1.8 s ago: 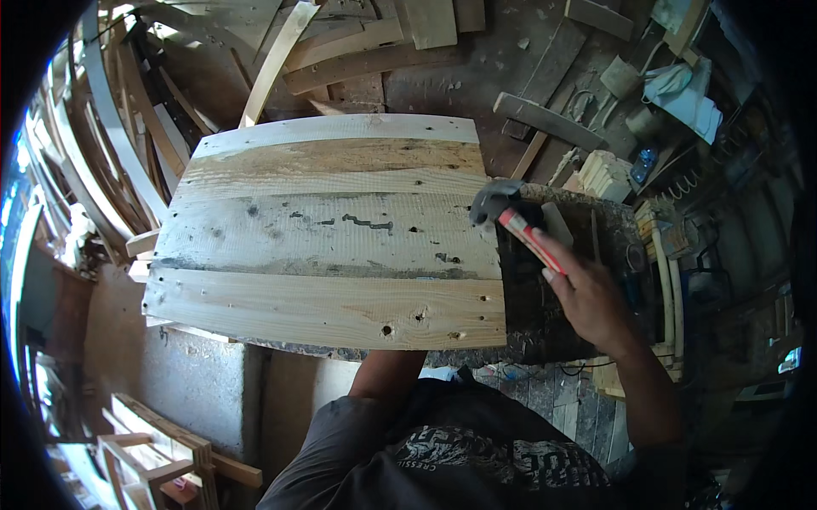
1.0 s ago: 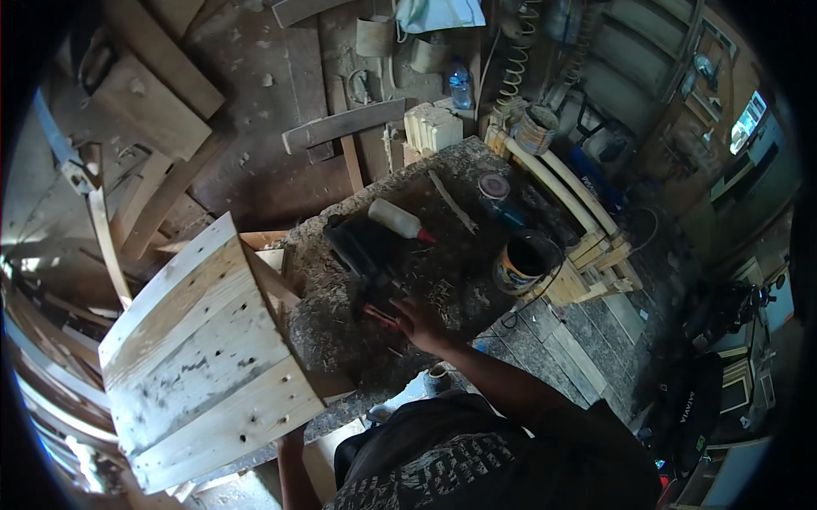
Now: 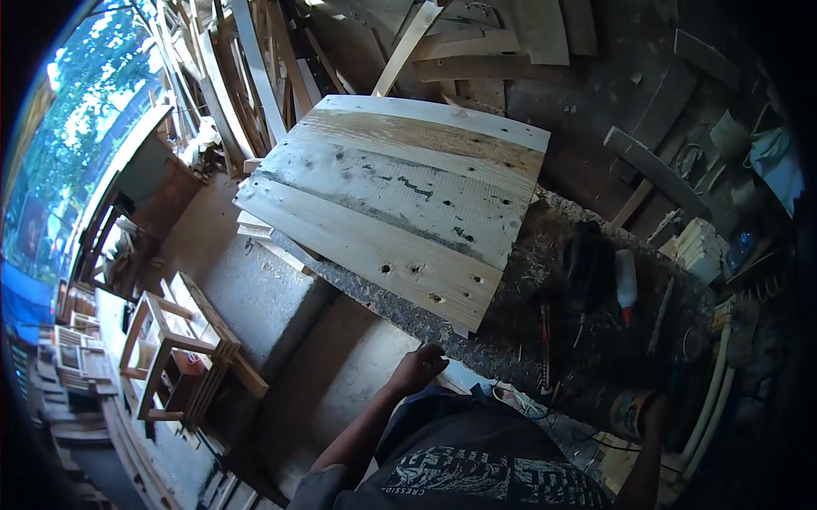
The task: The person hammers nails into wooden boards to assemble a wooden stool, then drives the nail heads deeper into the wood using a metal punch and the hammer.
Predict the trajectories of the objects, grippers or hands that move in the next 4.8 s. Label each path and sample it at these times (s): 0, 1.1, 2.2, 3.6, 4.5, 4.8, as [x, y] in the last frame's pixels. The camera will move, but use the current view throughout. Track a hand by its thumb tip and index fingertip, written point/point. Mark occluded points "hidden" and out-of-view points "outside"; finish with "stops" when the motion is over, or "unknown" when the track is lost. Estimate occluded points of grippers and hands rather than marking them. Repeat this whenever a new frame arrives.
claw hammer with red and black handle: [546, 342] [548, 327] [462, 235] [479, 250] [459, 224] [535, 242]
left hand: [444, 361]/[441, 355] [370, 285]/[370, 276] [376, 259]/[376, 248] [396, 273]/[416, 245] stops
right hand: [654, 400]/[656, 398] [547, 356]/[555, 340] [481, 276]/[480, 227] [449, 297]/[450, 235] [469, 295]/[470, 252] [490, 278]/[498, 221]

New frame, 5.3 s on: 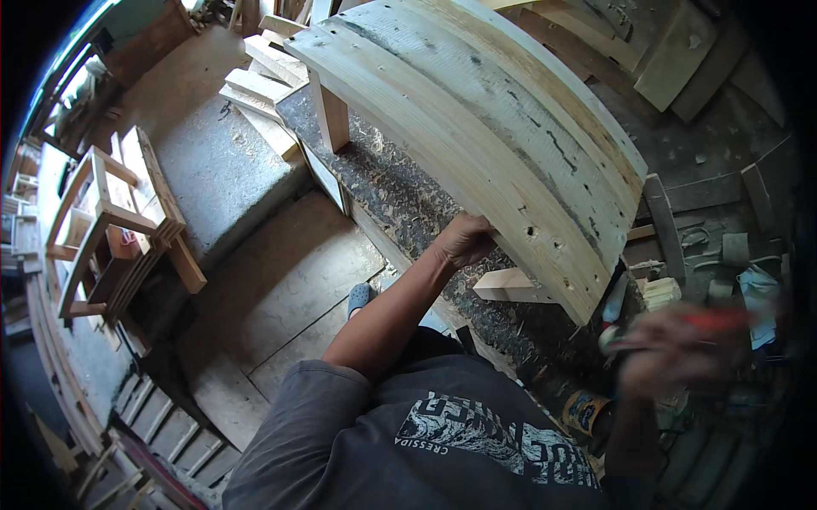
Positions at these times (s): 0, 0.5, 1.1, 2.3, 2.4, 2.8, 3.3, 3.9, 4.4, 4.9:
claw hammer with red and black handle: [715, 324] [567, 263] [731, 260] [619, 242] [560, 255] [589, 222] stops
left hand: [492, 222]/[506, 197] [488, 221]/[503, 200] [487, 222]/[500, 200] [484, 222]/[501, 197] [482, 221]/[499, 200] [436, 200]/[460, 192] [430, 187]/[463, 187] [423, 186]/[457, 184] [428, 209]/[447, 200] [427, 318]/[425, 303]
right hand: [654, 317]/[684, 278] [606, 310]/[620, 270] [689, 308]/[703, 269] [583, 305]/[597, 262] [581, 304]/[590, 261] [646, 293]/[665, 271] [590, 397]/[590, 397] [579, 390]/[578, 390] [593, 405]/[593, 405] [629, 403]/[624, 402]

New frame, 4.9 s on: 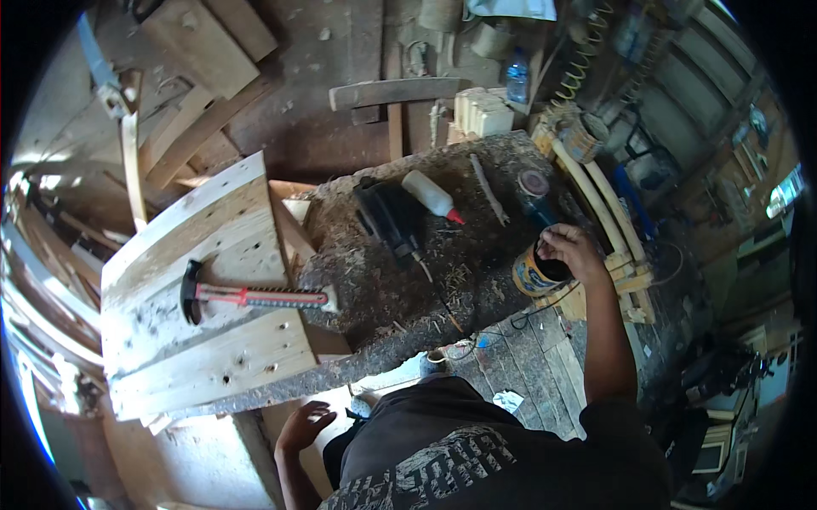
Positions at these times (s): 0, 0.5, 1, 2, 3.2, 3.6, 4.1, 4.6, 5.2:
claw hammer with red and black handle: [250, 297] [250, 297] [250, 297] [239, 292] [143, 375] [129, 371] [114, 342] [131, 363] [154, 376]
small bunch of nails: [544, 242] [359, 367] [324, 388] [165, 412] hidden hidden hidden hidden hidden
left hand: [335, 417]/[329, 407] [335, 363]/[370, 357] [313, 395]/[331, 393] [163, 414]/[164, 409] [164, 386]/[162, 382] [164, 386]/[161, 382] [182, 406]/[188, 391] [189, 386]/[185, 357] [194, 381]/[191, 354]
right hand: [546, 236]/[542, 240] [363, 374]/[365, 372] [328, 379]/[328, 382] [288, 296]/[283, 270] [182, 396]/[155, 369] [181, 395]/[143, 376] [175, 384]/[146, 350] [182, 388]/[149, 356] [192, 388]/[168, 358]

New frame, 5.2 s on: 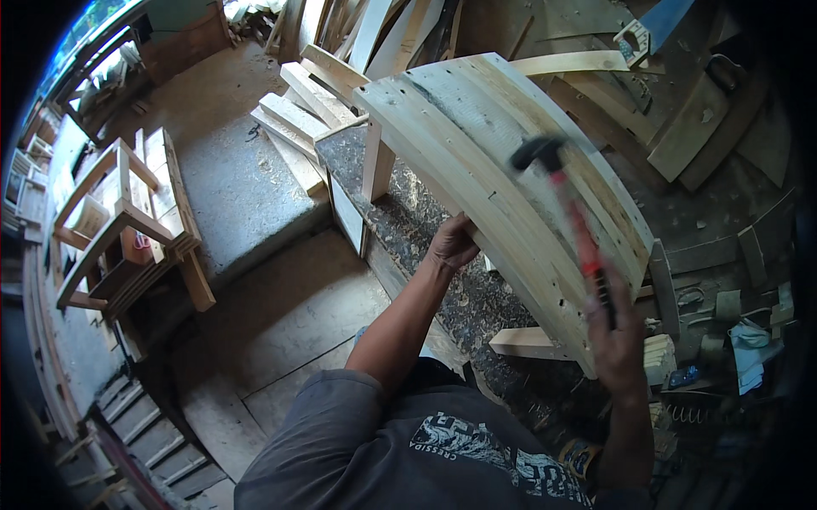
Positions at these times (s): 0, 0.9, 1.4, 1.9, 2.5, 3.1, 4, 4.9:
claw hammer with red and black handle: [578, 229] [676, 206] [742, 224] [732, 256] [572, 243] [573, 239] [572, 239] [528, 141]
steel nail: hidden hidden hidden hidden hidden hidden [409, 102] [426, 124]
left hand: [466, 213]/[486, 201] [470, 216]/[490, 201] [473, 213]/[494, 201] [480, 211]/[499, 200] [420, 234]/[426, 236] [388, 232]/[390, 233] [417, 107]/[418, 104] [425, 121]/[426, 116]
right hand: [602, 302]/[608, 259] [650, 293]/[662, 250] [661, 301]/[673, 255] [653, 300]/[674, 258] [584, 294]/[592, 253] [583, 292]/[591, 252] [582, 295]/[589, 255] [550, 201]/[554, 171]

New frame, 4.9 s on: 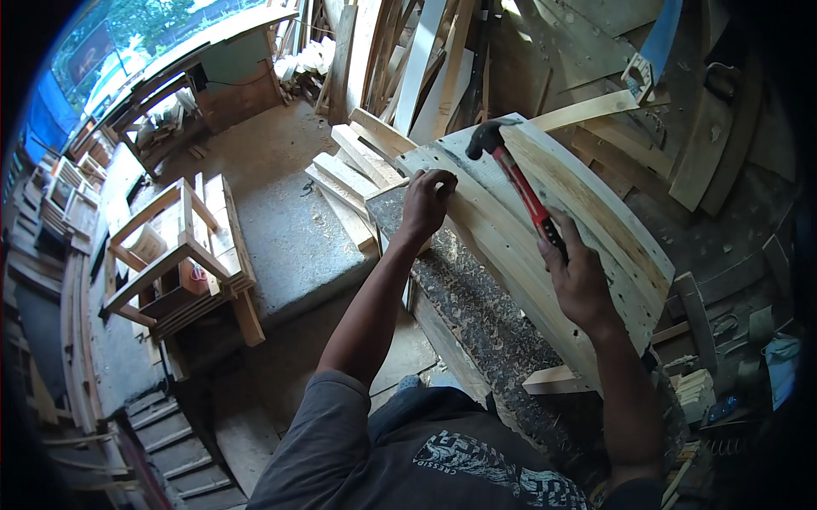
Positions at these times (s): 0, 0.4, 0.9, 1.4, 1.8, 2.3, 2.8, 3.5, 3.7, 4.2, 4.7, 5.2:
claw hammer with red and black handle: [525, 194] [507, 188] [529, 159] [540, 133] [539, 145] [598, 103] [642, 125] [528, 149] [541, 166] [505, 207] [634, 258] [613, 412]
left hand: [450, 184]/[451, 180] [451, 185]/[452, 182] [429, 187]/[426, 181] [444, 208]/[464, 195] [443, 211]/[462, 196] [443, 210]/[459, 196] [448, 209]/[464, 195] [436, 207]/[455, 192] [442, 206]/[460, 191] [433, 209]/[453, 196] [397, 265]/[406, 268] [367, 286]/[366, 283]
right hand: [545, 241]/[549, 216] [527, 233]/[527, 197] [546, 213]/[547, 171] [554, 199]/[557, 155] [552, 206]/[550, 167] [589, 184]/[592, 145] [574, 202]/[584, 164] [551, 202]/[553, 162] [543, 219]/[546, 182] [528, 239]/[520, 201] [639, 310]/[649, 279] [594, 429]/[590, 436]

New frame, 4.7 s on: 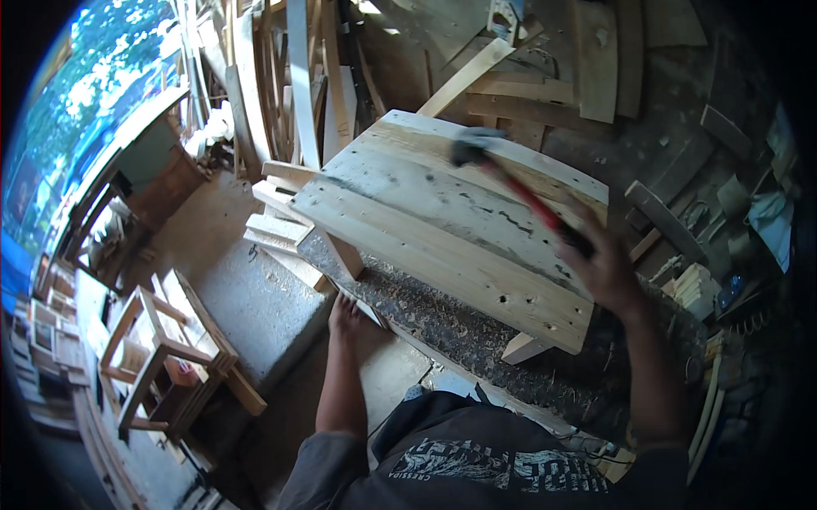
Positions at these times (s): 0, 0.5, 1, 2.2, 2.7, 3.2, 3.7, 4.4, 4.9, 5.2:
claw hammer with red and black handle: [530, 200] [607, 348] [579, 364] hidden [641, 317] [607, 165] [603, 162] [597, 167] [592, 155] [583, 157]
left hand: [339, 294]/[350, 294] [318, 325]/[317, 322] [441, 170]/[435, 161] [553, 163]/[549, 160] [550, 163]/[549, 162] [551, 159]/[550, 157] [551, 160]/[549, 155] [547, 162]/[547, 162] stops
right hand: [558, 250]/[557, 213] [593, 372]/[593, 379] [572, 381]/[575, 386] [543, 407]/[541, 420] [622, 344]/[623, 345] [615, 196]/[622, 186] [608, 190]/[614, 182] [601, 195]/[607, 186] [598, 183]/[604, 168] [594, 180]/[598, 161]

